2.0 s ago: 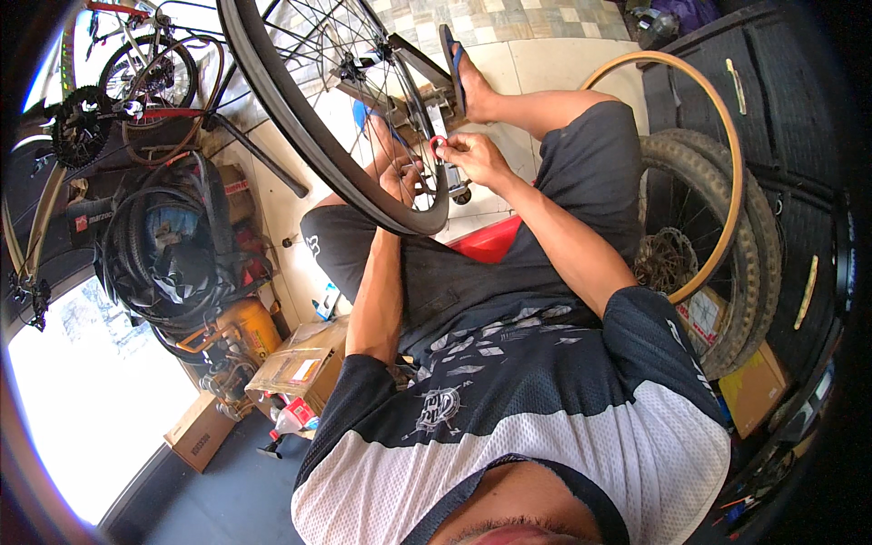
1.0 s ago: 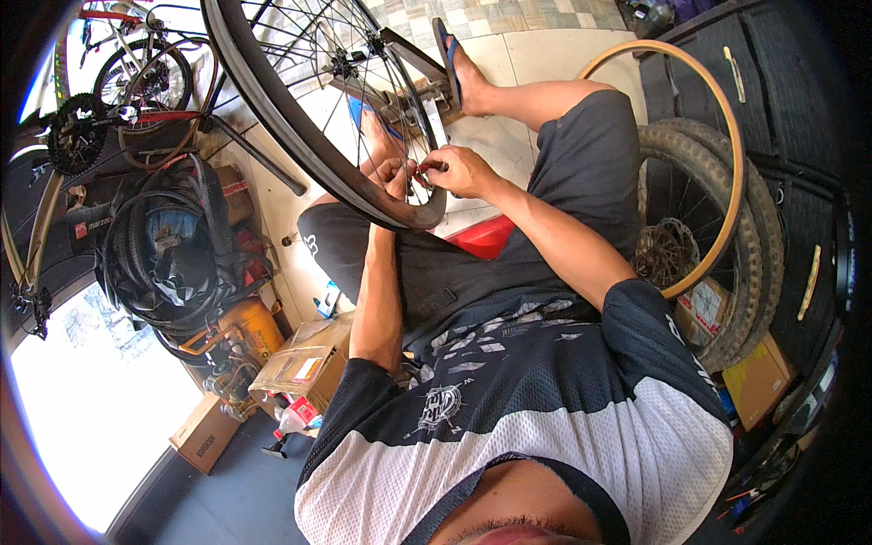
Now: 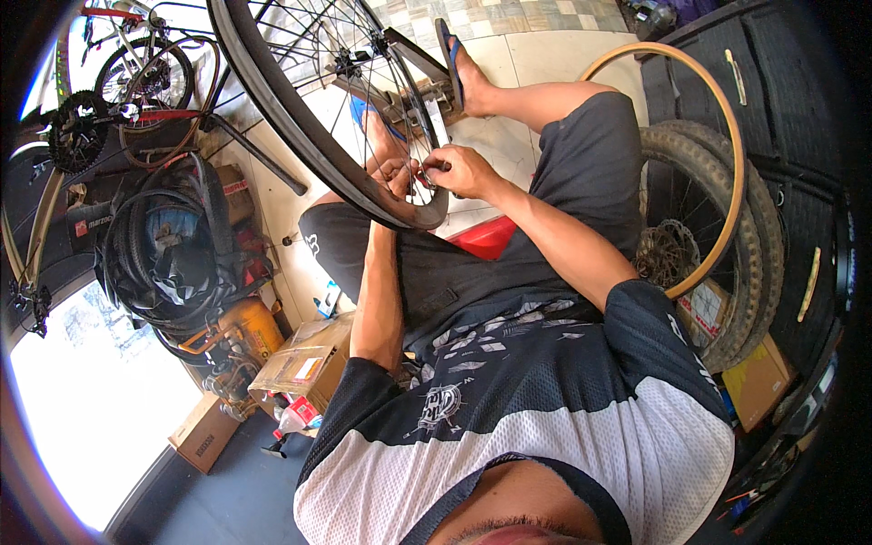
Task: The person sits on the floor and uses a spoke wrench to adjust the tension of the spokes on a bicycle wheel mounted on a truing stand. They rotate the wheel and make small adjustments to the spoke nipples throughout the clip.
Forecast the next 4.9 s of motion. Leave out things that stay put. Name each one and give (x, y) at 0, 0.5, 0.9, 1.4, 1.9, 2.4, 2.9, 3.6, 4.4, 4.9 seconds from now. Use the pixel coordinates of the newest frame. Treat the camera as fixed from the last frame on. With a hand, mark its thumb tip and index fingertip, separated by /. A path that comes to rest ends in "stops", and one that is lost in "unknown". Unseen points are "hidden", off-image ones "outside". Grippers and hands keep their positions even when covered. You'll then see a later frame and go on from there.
right hand: (427, 174)/(426, 164) (423, 179)/(426, 165) (431, 168)/(426, 161) (429, 162)/(426, 162) (425, 165)/(427, 166) (435, 168)/(445, 168) (419, 184)/(429, 164) stops

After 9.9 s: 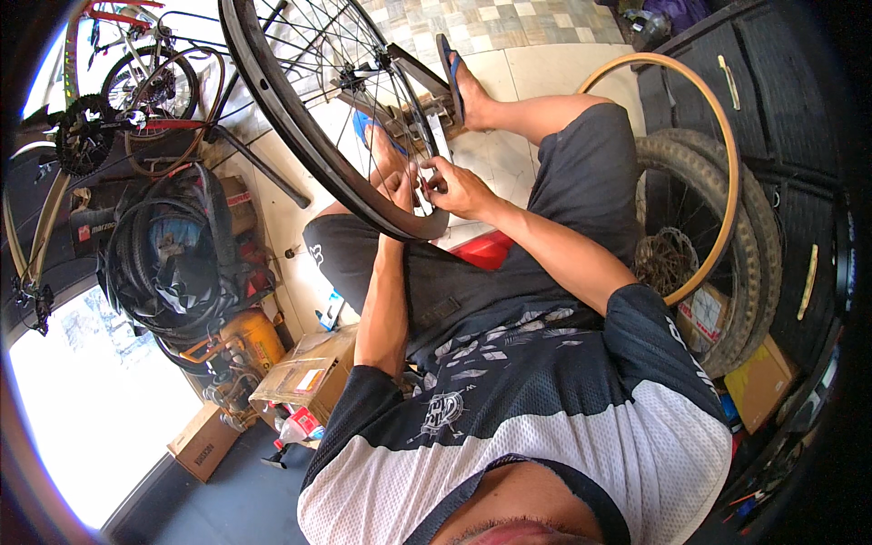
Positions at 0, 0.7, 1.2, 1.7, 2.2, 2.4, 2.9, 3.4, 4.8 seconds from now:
small red spoke wrench: (426, 184) (434, 152) (425, 188) stops
right hand: (426, 194)/(426, 169) (438, 151)/(438, 154) (427, 188)/(433, 188) (430, 189)/(432, 180) (428, 183)/(432, 180) (430, 181)/(430, 176) (434, 183)/(434, 173) (430, 186)/(430, 172) (427, 184)/(434, 190)

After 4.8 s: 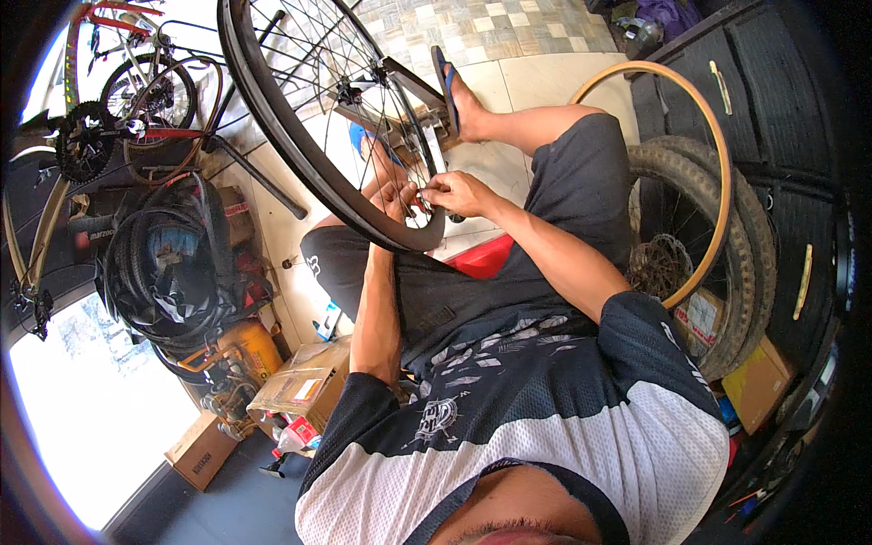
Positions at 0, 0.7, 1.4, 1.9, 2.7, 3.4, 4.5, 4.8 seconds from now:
small red spoke wrench: (418, 199) (432, 187) (419, 201) (422, 199) stops
right hand: (423, 195)/(431, 200) (430, 193)/(442, 192) (421, 196)/(423, 197) (422, 194)/(424, 186) (420, 203)/(423, 188) (423, 190)/(427, 185) (419, 205)/(425, 172) (424, 201)/(420, 177)

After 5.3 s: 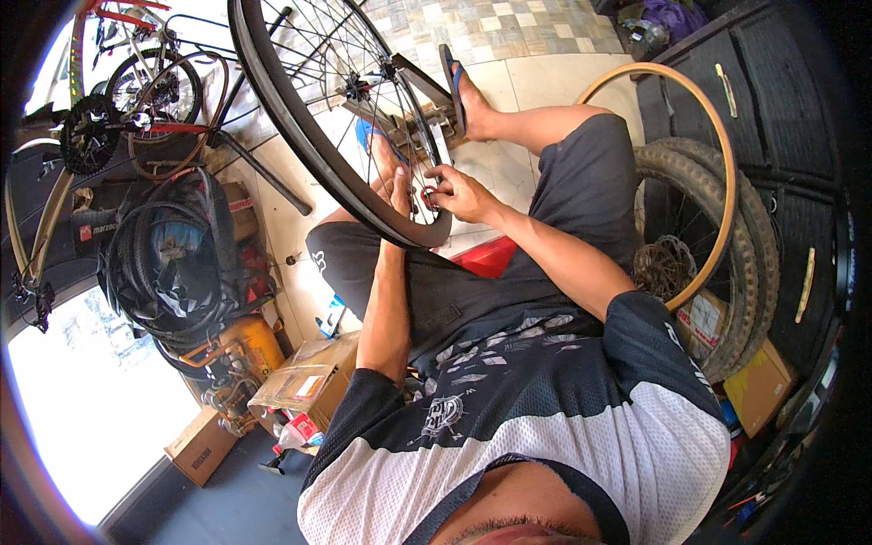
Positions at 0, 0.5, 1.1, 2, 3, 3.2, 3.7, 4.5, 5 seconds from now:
small red spoke wrench: (429, 193) (438, 166) (432, 194) stops
left hand: (399, 169)/(412, 184) (424, 175)/(425, 172) (422, 182)/(422, 184) (421, 178)/(422, 186) (421, 178)/(423, 185) (423, 179)/(424, 187) (422, 178)/(423, 186) (422, 179)/(423, 186) (429, 177)/(423, 195)
right hand: (430, 198)/(427, 179) (438, 168)/(439, 169) (430, 201)/(436, 196) (435, 194)/(434, 183) (430, 200)/(434, 183) (438, 194)/(438, 182) (434, 195)/(436, 184) (433, 199)/(436, 178) (434, 203)/(437, 175)

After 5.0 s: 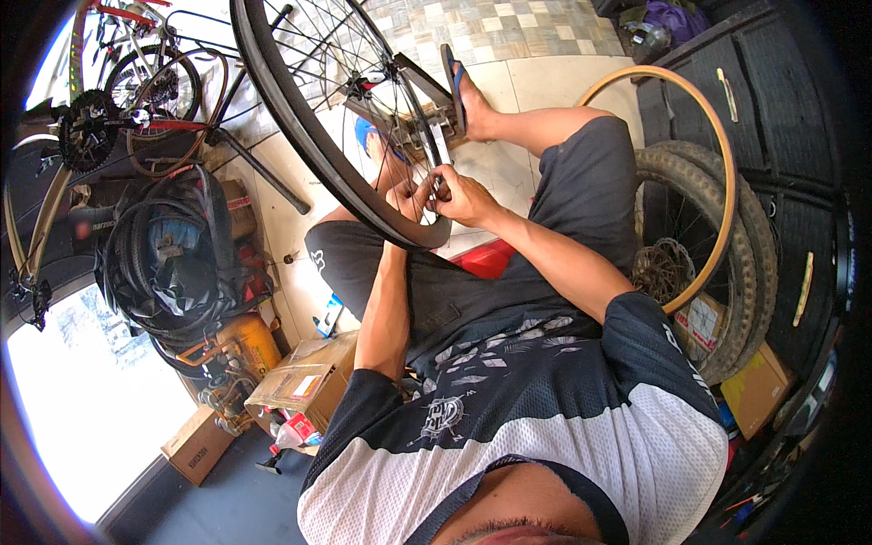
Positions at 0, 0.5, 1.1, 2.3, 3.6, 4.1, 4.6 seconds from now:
left hand: (428, 177)/(423, 195) (411, 171)/(415, 182) (422, 180)/(427, 179) (420, 179)/(419, 185) (417, 180)/(415, 179) (431, 187)/(422, 192) (432, 187)/(422, 192)

